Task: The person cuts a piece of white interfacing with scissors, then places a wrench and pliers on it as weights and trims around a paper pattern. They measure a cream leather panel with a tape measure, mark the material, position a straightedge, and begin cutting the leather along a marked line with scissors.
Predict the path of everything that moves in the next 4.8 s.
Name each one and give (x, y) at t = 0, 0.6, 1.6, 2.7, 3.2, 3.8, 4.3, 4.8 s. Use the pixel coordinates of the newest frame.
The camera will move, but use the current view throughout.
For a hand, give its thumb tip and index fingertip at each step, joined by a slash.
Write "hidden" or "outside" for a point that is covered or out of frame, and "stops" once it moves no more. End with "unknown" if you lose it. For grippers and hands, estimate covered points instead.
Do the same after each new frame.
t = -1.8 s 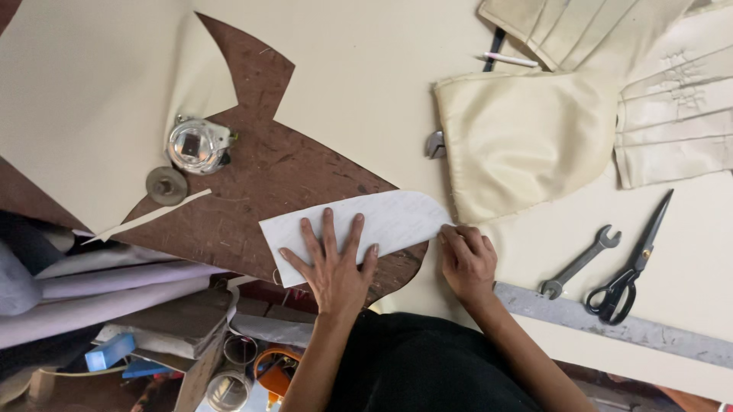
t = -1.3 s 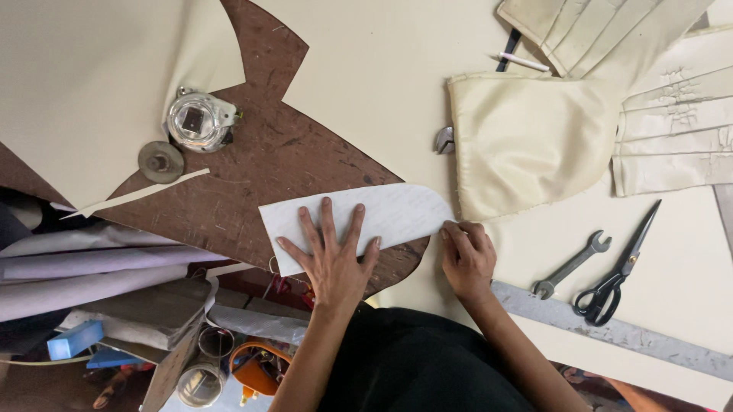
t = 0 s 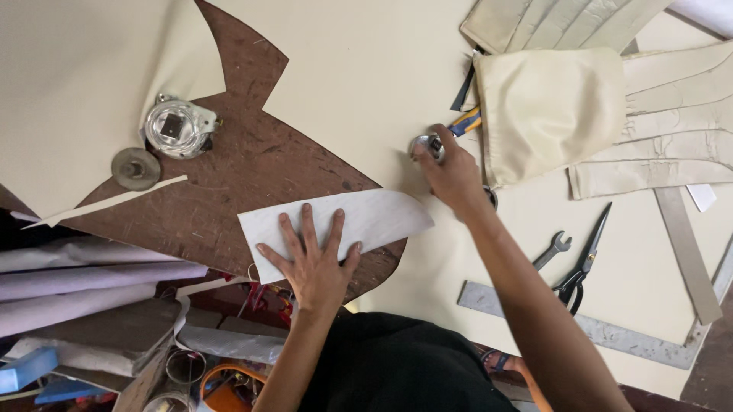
adjustable wrench with blue and yellow handle: (452, 130) (347, 182) (362, 225) stops
gray open-end wrench: (545, 256) (545, 256) (545, 256) (321, 252) (311, 257) (306, 254) stops
left hand: (357, 247)/(338, 215) (357, 251)/(318, 217) (295, 254)/(284, 231) (271, 277)/(256, 247) (268, 283)/(256, 246) (370, 257)/(382, 230) (401, 250)/(422, 227) (393, 243)/(418, 227)
right hand: (424, 151)/(439, 133) (376, 251)/(360, 213) (449, 251)/(448, 229) (347, 264)/(324, 247) (335, 268)/(309, 251) (551, 290)/(580, 284) (557, 293)/(575, 287) (587, 299)/(572, 303)

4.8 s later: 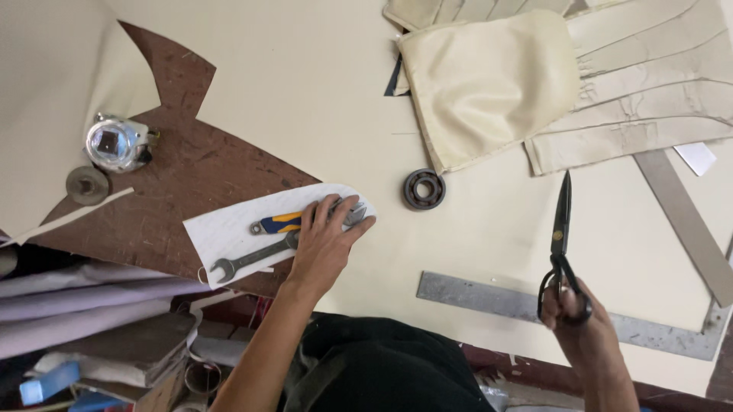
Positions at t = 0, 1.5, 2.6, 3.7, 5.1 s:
black tailor's scissors: (559, 246) (419, 271) (420, 271) (417, 251) (424, 219)
left hand: (345, 238)/(370, 219) (365, 220)/(353, 200) (366, 219)/(354, 198) (366, 220)/(348, 194) (368, 220)/(344, 196)
right hand: (563, 284)/(550, 289) (445, 310)/(435, 298) (447, 308)/(434, 295) (450, 289)/(438, 275) (475, 244)/(453, 233)

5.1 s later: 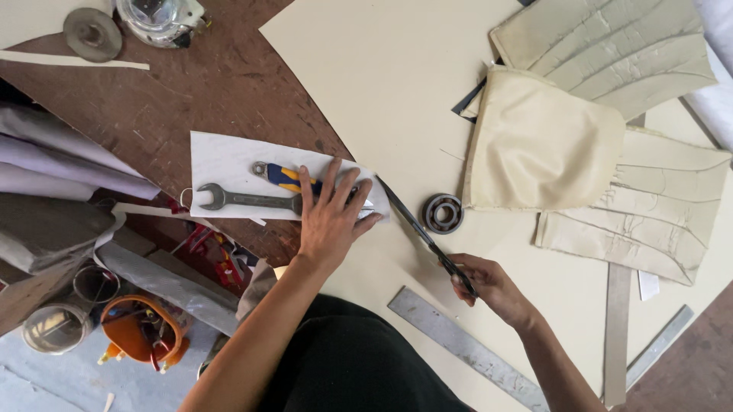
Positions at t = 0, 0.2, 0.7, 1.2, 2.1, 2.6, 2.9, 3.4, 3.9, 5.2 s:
black tailor's scissors: (427, 239) (428, 233) (431, 224) (435, 217) (433, 200) (431, 195) (443, 177) (409, 191) (354, 157) (339, 153)
left hand: (377, 217)/(366, 184) (377, 218)/(366, 185) (378, 216)/(364, 186) (379, 217)/(365, 186) (378, 220)/(352, 182) (377, 220)/(351, 181) (379, 218)/(355, 174) (248, 175)/(232, 152) (246, 177)/(230, 154) (253, 178)/(234, 155)
right hand: (458, 280)/(441, 261) (460, 273)/(444, 254) (463, 261)/(452, 248) (471, 250)/(458, 237) (476, 229)/(458, 210) (480, 226)/(454, 204) (486, 218)/(470, 201) (457, 222)/(440, 213) (419, 171)/(383, 164) (405, 166)/(374, 160)

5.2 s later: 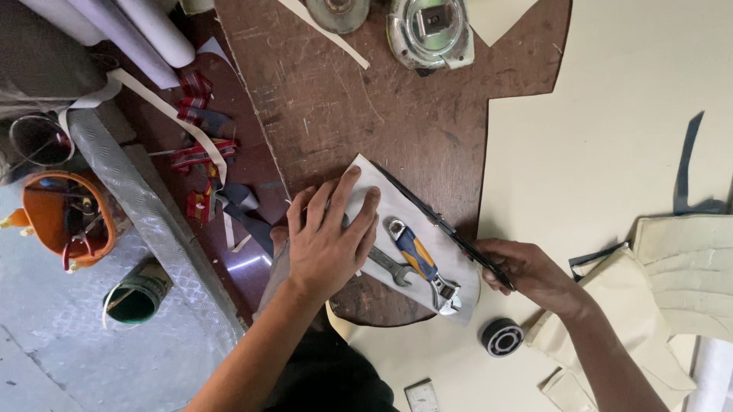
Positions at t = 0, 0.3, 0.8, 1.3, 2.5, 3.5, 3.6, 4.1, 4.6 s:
cream leather piece with white backing: (397, 243) (397, 243) (397, 243) (397, 243) (397, 243) (397, 243) (397, 243) (396, 232) (529, 310)
adjustable wrench with blue and yellow handle: (421, 263) (421, 263) (421, 263) (421, 263) (421, 263) (508, 171) (516, 149) stops
gray open-end wrench: (373, 252) (373, 252) (373, 252) (373, 252) (373, 252) (373, 252) (375, 251) (434, 348) outside
black tailor's scissors: (449, 230) (464, 239) (453, 234) (448, 229) (530, 287) (508, 403) stops
left hand: (373, 220)/(374, 192) (373, 218)/(375, 192) (374, 219)/(375, 193) (372, 217)/(371, 189) (367, 218)/(368, 188) (494, 166)/(496, 149) (495, 143)/(503, 125) (369, 187)/(386, 175) (509, 255)/(531, 240)
right hand: (506, 286)/(470, 251) (525, 290)/(485, 254) (508, 288)/(474, 251) (504, 280)/(470, 245) (518, 334)/(506, 316) (391, 315)/(424, 297) (373, 279)/(415, 259) (362, 253)/(371, 247) (446, 411)/(448, 409)

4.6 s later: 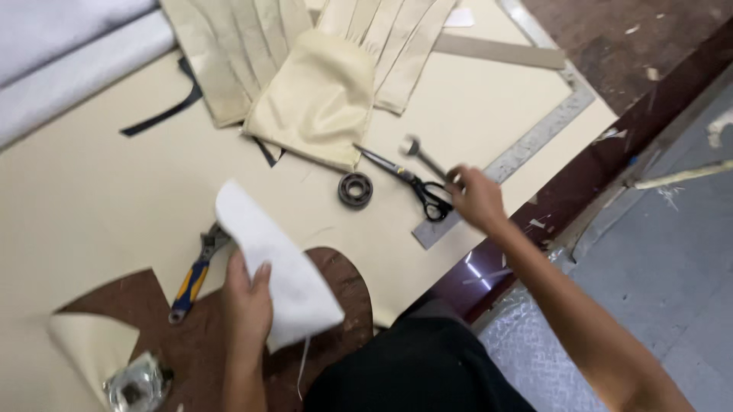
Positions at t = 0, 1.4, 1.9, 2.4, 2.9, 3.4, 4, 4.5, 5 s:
cream leather piece with white backing: (278, 269) (445, 144) (454, 142) (489, 108) stops
gray open-end wrench: (440, 172) hidden hidden (435, 117) stops
smooth cream leather cover: (313, 101) (313, 101) (313, 101) (303, 117) (212, 118) outside outside stops
dark round ball bearing: (355, 190) (355, 190) (355, 190) (355, 190) (355, 190) (355, 190) (355, 190) (354, 188) (308, 247)
left hand: (265, 262)/(253, 239) (405, 176)/(396, 171) (417, 187)/(385, 179) (380, 144)/(353, 115) (223, 84)/(207, 74) outside (424, 331)/(429, 325) (379, 190)/(349, 175) (321, 259)/(284, 253)
right hand: (451, 190)/(452, 185) (459, 114)/(456, 124) (491, 101)/(488, 101) (457, 121)/(455, 107) (450, 180)/(443, 162) (419, 186)/(407, 176) (446, 170)/(433, 166) (450, 129)/(442, 121) (297, 155)/(303, 141)

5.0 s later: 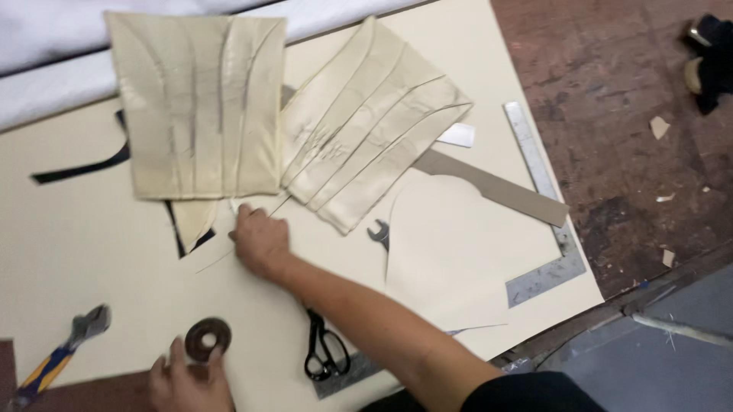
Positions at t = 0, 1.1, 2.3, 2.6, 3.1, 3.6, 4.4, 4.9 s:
cream leather piece with white backing: (449, 252) (449, 252) (480, 222) (481, 220) (545, 169) (557, 165) (588, 155) (588, 155)
black tailor's scissors: (317, 326) (317, 326) (317, 326) (317, 326) (317, 326) (311, 305) outside outside
dark round ball bearing: (207, 340) (209, 337) (209, 337) (209, 337) (209, 337) (209, 337) (209, 337) (185, 319)
white marking pencil: (234, 208) (492, 280) hidden hidden hidden hidden hidden hidden
steel L-shaped square ruler: (521, 288) (521, 288) (521, 288) (521, 288) (521, 288) (521, 288) (492, 301) (483, 301)
left hand: (218, 356)/(177, 343) (439, 290)/(465, 251) (405, 232)/(383, 207) (430, 238)/(409, 229) (520, 212)/(514, 212) (333, 314)/(297, 308) outside (213, 306)/(186, 283)
right hand: (231, 235)/(246, 217) (468, 274)/(465, 270) (499, 248)/(518, 237) (475, 259)/(479, 246) (556, 188)/(560, 182) unknown

